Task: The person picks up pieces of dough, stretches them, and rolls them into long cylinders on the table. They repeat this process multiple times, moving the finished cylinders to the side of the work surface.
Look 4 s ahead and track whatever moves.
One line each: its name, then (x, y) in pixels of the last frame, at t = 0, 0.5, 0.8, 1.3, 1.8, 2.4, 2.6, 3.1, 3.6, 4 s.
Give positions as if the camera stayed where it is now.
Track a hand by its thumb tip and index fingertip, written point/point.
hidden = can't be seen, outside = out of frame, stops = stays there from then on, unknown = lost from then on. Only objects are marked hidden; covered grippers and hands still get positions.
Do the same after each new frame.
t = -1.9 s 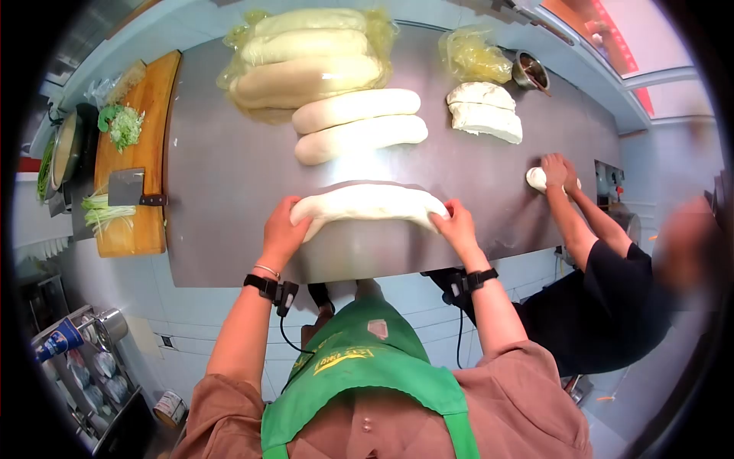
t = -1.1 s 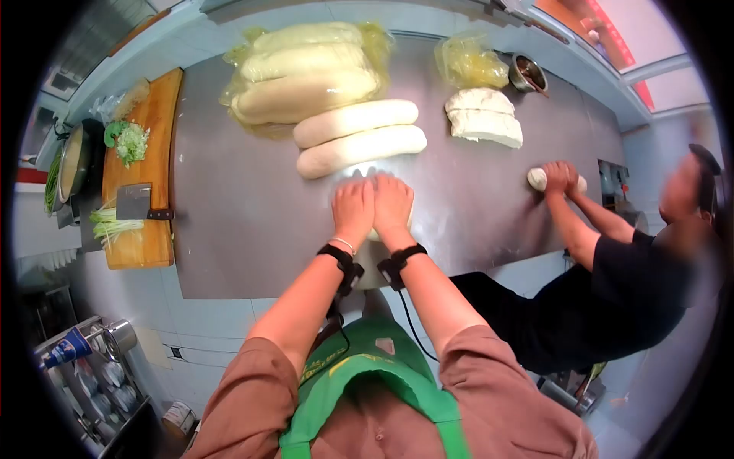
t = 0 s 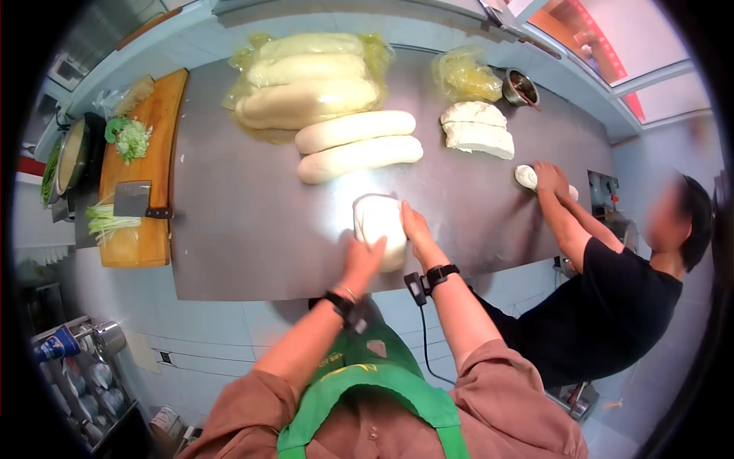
smooth white dough log: (380, 229) (374, 255) (371, 226) (375, 254) (381, 238) (379, 255) (377, 236) (381, 225) (381, 237) (386, 241)
left hand: (387, 234)/(367, 239) (366, 251)/(362, 232) (375, 198)/(368, 186) (397, 224)/(389, 220) (397, 226)/(396, 213) (384, 259)/(383, 246) (382, 232)/(381, 219) (380, 176)/(378, 180) (384, 199)/(384, 192) (382, 196)/(375, 201)
right hand: (407, 200)/(397, 206) (361, 242)/(366, 233) (366, 189)/(371, 188) (378, 225)/(383, 220) (387, 220)/(391, 212) (374, 250)/(379, 237) (372, 225)/(376, 209) (372, 185)/(376, 187) (377, 197)/(381, 193) (380, 204)/(381, 206)

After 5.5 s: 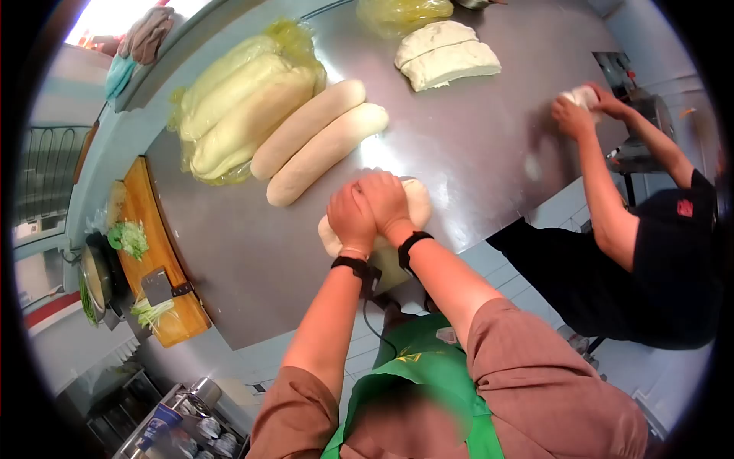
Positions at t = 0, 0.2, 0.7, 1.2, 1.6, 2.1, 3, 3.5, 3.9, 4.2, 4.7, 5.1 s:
smooth white dough log: (374, 218) (370, 205) (389, 244) (375, 198) (380, 237) (372, 210) (375, 222) (388, 250) (384, 225) (379, 204) (380, 220) (371, 193)
left hand: (359, 190)/(356, 182) (347, 162)/(349, 159) (401, 228)/(396, 221) (369, 145)/(367, 151) (362, 207)/(361, 208) (350, 190)/(352, 183) (355, 184)/(354, 190) (395, 228)/(389, 227) (387, 193)/(385, 188) (375, 147)/(370, 154) (368, 204)/(364, 197) (353, 150)/(350, 156)
right hand: (354, 189)/(361, 185) (344, 164)/(353, 162) (405, 225)/(406, 220) (380, 145)/(384, 150) (378, 212)/(387, 203) (370, 193)/(372, 179) (366, 186)/(373, 183) (402, 228)/(404, 224) (397, 184)/(399, 180) (382, 148)/(387, 149) (378, 206)/(376, 195) (361, 147)/(367, 148)

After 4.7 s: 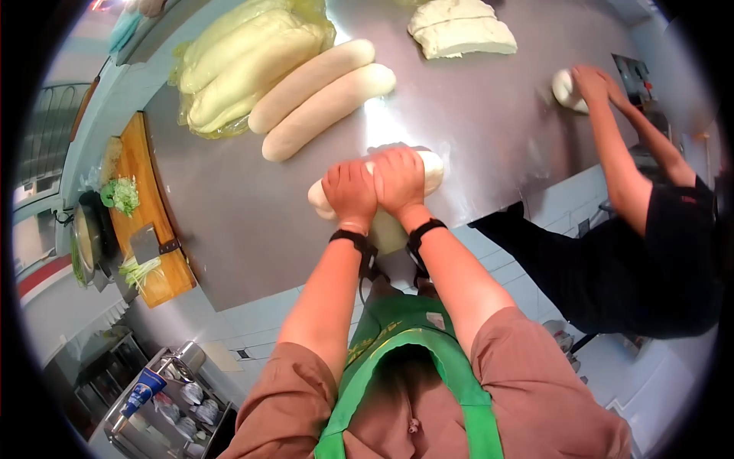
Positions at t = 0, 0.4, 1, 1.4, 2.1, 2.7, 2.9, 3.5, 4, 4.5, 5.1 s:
smooth white dough log: (376, 182) (370, 154) (380, 196) (374, 159) (369, 169) (374, 179) (379, 188) (375, 151) (367, 162) (371, 176) (387, 203)
left hand: (366, 165)/(362, 157) (355, 109)/(352, 115) (379, 187)/(376, 176) (360, 111)/(359, 111) (351, 155)/(350, 143) (376, 160)/(368, 158) (389, 187)/(382, 169) (376, 123)/(372, 128) (339, 151)/(339, 143) (359, 196)/(349, 166) (342, 202)/(327, 201)
right hand: (376, 167)/(375, 157) (364, 106)/(371, 108) (386, 187)/(384, 170) (373, 107)/(378, 111) (360, 155)/(361, 136) (384, 158)/(391, 159) (399, 178)/(404, 162) (394, 110)/(400, 116) (375, 131)/(380, 125) (394, 171)/(392, 144) (426, 169)/(435, 171)

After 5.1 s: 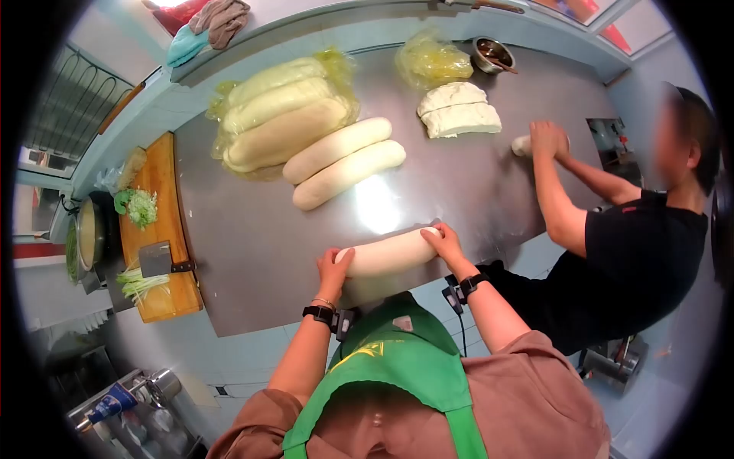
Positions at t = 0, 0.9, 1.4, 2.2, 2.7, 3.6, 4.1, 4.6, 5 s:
smooth white dough log: (389, 254) (342, 161) (339, 157) (385, 165) (342, 206) (247, 208) stops
rough-cut white dough piece: (461, 120) (461, 120) (461, 120) (461, 120) (461, 120) (461, 120) (456, 125) (461, 185) (367, 256)
left hand: (353, 250)/(339, 249) (298, 157)/(297, 165) unknown
right hand: (422, 228)/(428, 230) (376, 125)/(383, 126) (353, 135)/(355, 131) (416, 149)/(390, 160) (383, 178)/(371, 177) (450, 153)/(449, 154) (479, 101)/(477, 114) (465, 208)/(466, 189) (408, 234)/(407, 223)

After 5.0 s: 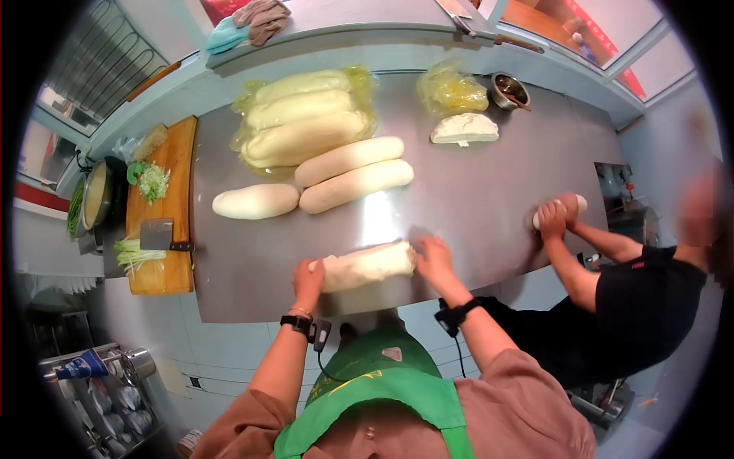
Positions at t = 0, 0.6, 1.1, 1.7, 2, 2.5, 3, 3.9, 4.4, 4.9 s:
rough-cut white dough piece: (365, 266) (344, 260) (348, 262) (352, 251) (357, 247) (368, 260) (370, 248) (351, 242) (363, 246) (353, 248)
left hand: (322, 253)/(322, 257) (347, 253)/(345, 249) (350, 231)/(346, 235) (362, 238)/(357, 239) (362, 221)/(359, 223) (370, 248)/(366, 248) (368, 217)/(364, 221) (320, 226)/(314, 228) (321, 276)/(309, 258) (312, 273)/(308, 270)
right hand: (408, 250)/(408, 240) (349, 250)/(353, 247) (350, 237)/(356, 236) (361, 238)/(366, 235) (363, 215)/(369, 216) (396, 255)/(398, 248) (396, 216)/(403, 222) (364, 205)/(371, 208) (408, 219)/(413, 221) (414, 218)/(419, 217)

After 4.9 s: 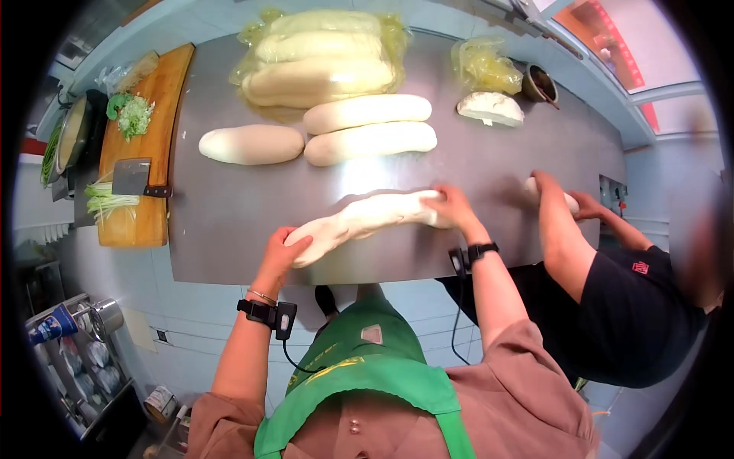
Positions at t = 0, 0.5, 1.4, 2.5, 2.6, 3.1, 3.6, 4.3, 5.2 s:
rough-cut white dough piece: (367, 215) (355, 227) (375, 246) (375, 228) (378, 238) (377, 253) (378, 233) (380, 230) (382, 251)
left hand: (310, 236)/(304, 231) (347, 227)/(337, 215) (366, 222)/(355, 227) (368, 189)/(364, 199) (370, 194)/(365, 205) (388, 235)/(385, 229) (383, 186)/(380, 193) (383, 210)/(380, 205) (391, 215)/(388, 213)
right hand: (429, 189)/(434, 189) (360, 213)/(366, 193) (400, 209)/(405, 212) (363, 189)/(372, 194) (368, 197)/(378, 204) (384, 233)/(387, 228) (380, 192)/(387, 194) (385, 208)/(387, 206) (387, 210)/(395, 211)

